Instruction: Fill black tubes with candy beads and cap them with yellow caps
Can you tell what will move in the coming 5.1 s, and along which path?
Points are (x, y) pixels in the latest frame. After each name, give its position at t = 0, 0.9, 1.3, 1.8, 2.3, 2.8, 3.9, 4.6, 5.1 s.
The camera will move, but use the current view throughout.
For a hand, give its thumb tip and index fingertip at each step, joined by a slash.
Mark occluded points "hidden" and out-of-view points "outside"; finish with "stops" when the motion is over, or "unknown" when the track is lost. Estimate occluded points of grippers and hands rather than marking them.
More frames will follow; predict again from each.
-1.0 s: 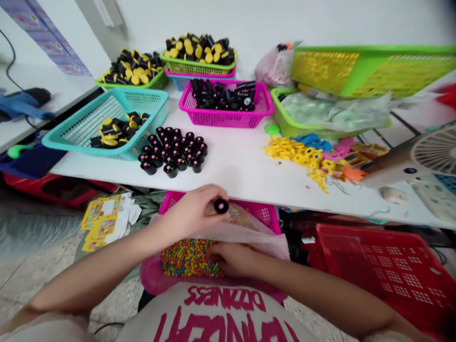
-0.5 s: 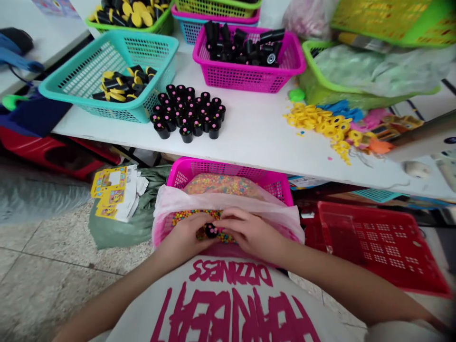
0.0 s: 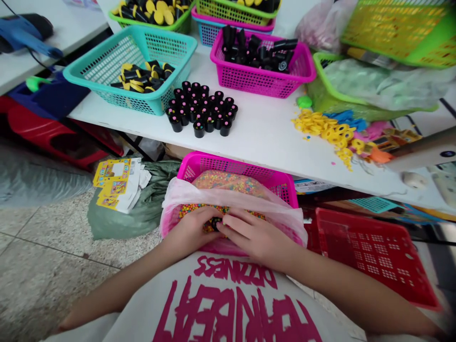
black tube: (216, 224) (213, 222) (215, 224) (221, 221) (225, 196) (260, 148) (247, 156) (263, 140) (274, 138)
yellow cap: hidden hidden hidden hidden (410, 110) (264, 142) (248, 145) (263, 136) (278, 133)
left hand: (218, 230)/(223, 219) (218, 225)/(221, 216) (219, 228)/(222, 216) (228, 226)/(227, 215) (241, 201)/(236, 195) (271, 152)/(266, 124) (246, 138)/(243, 140) (241, 139)/(236, 121) (231, 129)/(227, 125)
right hand: (227, 235)/(216, 229) (260, 226)/(258, 198) (365, 147)/(359, 146) (346, 151)/(334, 150) (399, 113)/(397, 107) (278, 163)/(279, 159) (250, 161)/(249, 138) (261, 138)/(262, 132) (317, 123)/(309, 127)

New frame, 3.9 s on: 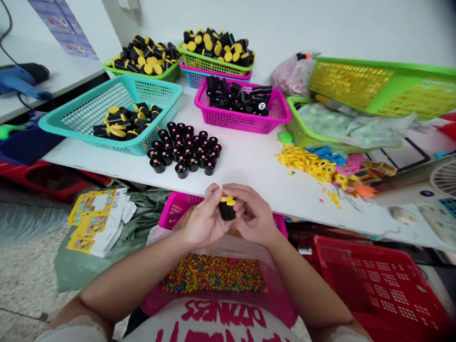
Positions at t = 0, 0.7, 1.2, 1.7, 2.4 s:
black tube: (227, 210) (247, 183) (258, 178) stops
yellow cap: (227, 200) (246, 180) (262, 174) stops
black tube: (209, 168) (209, 166) (208, 164) (230, 180) (231, 206)
left hand: (224, 194)/(223, 190) (222, 186)/(217, 167) (214, 172)/(211, 167) (237, 188)/(235, 174) (228, 206)/(230, 188)
right hand: (231, 218)/(227, 196) (243, 185)/(246, 175) (298, 166)/(291, 167) unknown

